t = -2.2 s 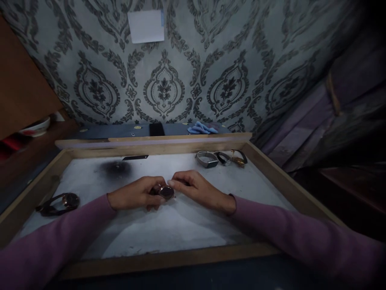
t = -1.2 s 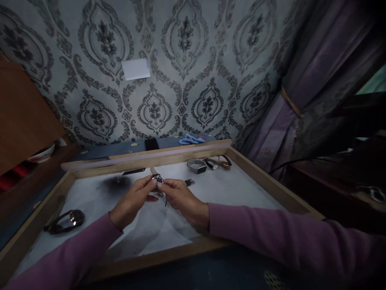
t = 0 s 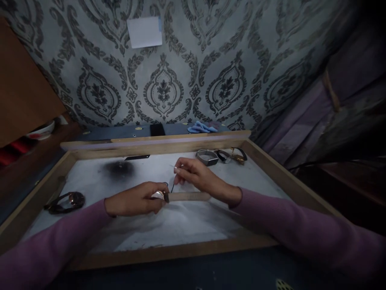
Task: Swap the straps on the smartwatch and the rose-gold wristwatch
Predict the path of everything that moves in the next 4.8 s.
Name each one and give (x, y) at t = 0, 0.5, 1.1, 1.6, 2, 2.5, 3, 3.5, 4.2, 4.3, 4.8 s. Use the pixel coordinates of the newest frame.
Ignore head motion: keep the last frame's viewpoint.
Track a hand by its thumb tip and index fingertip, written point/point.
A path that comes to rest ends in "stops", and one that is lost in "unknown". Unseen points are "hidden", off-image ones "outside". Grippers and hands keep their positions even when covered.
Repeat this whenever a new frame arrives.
rose-gold watch case: (158, 196) (156, 192) (157, 189) stops
long brown and beige watch strap: (188, 197) (184, 191) (174, 196) stops
thin silver spring bar tool: (174, 167) (172, 171) (170, 190) stops
left hand: (170, 205)/(166, 204) (166, 202)/(162, 202) (167, 197)/(163, 197) (167, 198)/(163, 197) (168, 196)/(165, 197) (168, 193)/(166, 194) (166, 193)/(164, 194) stops
right hand: (171, 171)/(177, 175) (170, 175)/(174, 182) (171, 189)/(172, 198) (171, 190)/(169, 198) (169, 192)/(168, 203) (171, 191)/(170, 202) (172, 191)/(173, 203) (171, 191)/(174, 204) (170, 191)/(172, 203) stops

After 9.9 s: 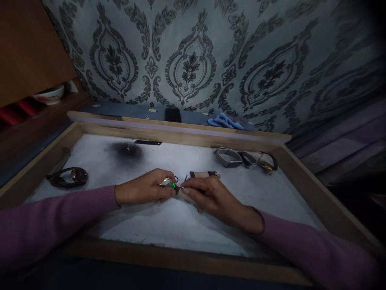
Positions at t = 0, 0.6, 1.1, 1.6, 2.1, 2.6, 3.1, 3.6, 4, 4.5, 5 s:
long brown and beige watch strap: (186, 197) (189, 199) (193, 202) (196, 203) (194, 203) (188, 196) stops
left hand: (178, 194)/(174, 194) (181, 190)/(174, 195) (182, 189)/(174, 198) (182, 190)/(176, 200) (182, 192)/(175, 198) (181, 198)/(176, 189) (182, 198)/(174, 194) (181, 197)/(173, 197) (182, 197)/(171, 198) (183, 203)/(172, 202) (183, 202)/(174, 200)
right hand: (183, 189)/(180, 200) (185, 190)/(182, 200) (180, 189)/(183, 201) (181, 191)/(185, 207) (182, 190)/(188, 206) (184, 188)/(197, 206) (185, 189)/(195, 207) (185, 188)/(194, 205) (185, 189)/(193, 204) (186, 194)/(188, 206) (188, 192)/(190, 205)

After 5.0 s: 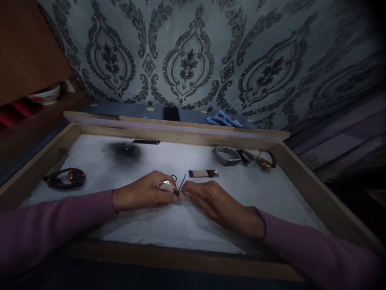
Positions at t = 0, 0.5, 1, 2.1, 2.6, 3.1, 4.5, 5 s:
long brown and beige watch strap: (186, 197) (186, 196) (186, 196) (187, 193) (190, 189) (198, 163) (187, 162) (193, 162)
thin silver spring bar tool: hidden hidden hidden hidden hidden hidden (188, 153) (201, 188)
left hand: (182, 201)/(172, 200) (181, 202)/(171, 200) (184, 202)/(171, 199) (180, 198)/(172, 196) (177, 196)/(175, 192) (177, 196)/(173, 188) (178, 193)/(174, 185) (180, 186)/(174, 189)
right hand: (186, 191)/(189, 204) (186, 191)/(186, 202) (187, 192)/(188, 203) (188, 187)/(187, 197) (188, 183)/(193, 196) (196, 159)/(203, 170) (188, 157)/(188, 159) (191, 184)/(191, 194)

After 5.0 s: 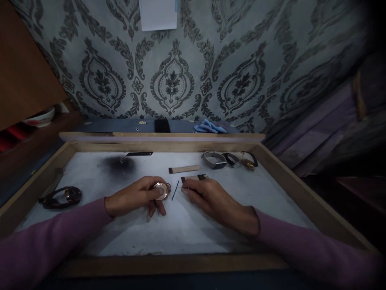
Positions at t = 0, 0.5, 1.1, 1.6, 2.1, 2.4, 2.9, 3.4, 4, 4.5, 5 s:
long brown and beige watch strap: (184, 169) (184, 169) (184, 169) (184, 169) (182, 169) (182, 169) (181, 169) (181, 169) (181, 169) (183, 166) (181, 199)
thin silver spring bar tool: (182, 189) (180, 193) (179, 194) (178, 193) (177, 228) stops
left hand: (172, 192)/(168, 196) (167, 190)/(164, 191) (161, 188)/(160, 191) (158, 183)/(156, 184) (166, 173)/(169, 167) (167, 174)/(169, 169) (168, 174)/(170, 170) (168, 172)/(167, 169) (171, 168)/(166, 170) (174, 167)/(169, 170) (174, 197)/(169, 200)
right hand: (184, 190)/(184, 199) (180, 192)/(178, 195) (179, 194)/(180, 196) (179, 193)/(180, 194) (189, 168)/(187, 165) (189, 169)/(186, 166) (189, 169)/(186, 168) (189, 169)/(188, 169) (190, 169)/(189, 169) (189, 166)/(187, 164) (187, 204)/(186, 200)

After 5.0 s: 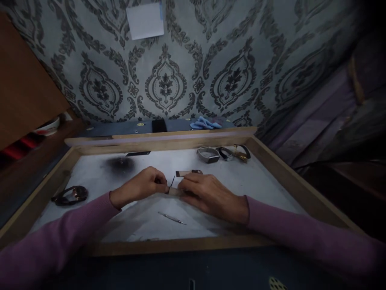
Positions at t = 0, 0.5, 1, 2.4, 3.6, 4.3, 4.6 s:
rose-gold watch case: (152, 187) (152, 187) (152, 187) (154, 185) (154, 185) (154, 194) (156, 194)
left hand: (169, 189)/(165, 192) (165, 191)/(164, 193) (160, 183)/(159, 186) (158, 189)/(161, 178) (160, 186)/(152, 189) (161, 193)/(156, 197) (162, 193)/(156, 197)
right hand: (182, 195)/(181, 192) (173, 212)/(178, 209) (174, 214)/(176, 220) (176, 197)/(177, 192) (177, 196)/(178, 192) (175, 196)/(168, 191) (174, 195)/(166, 190)

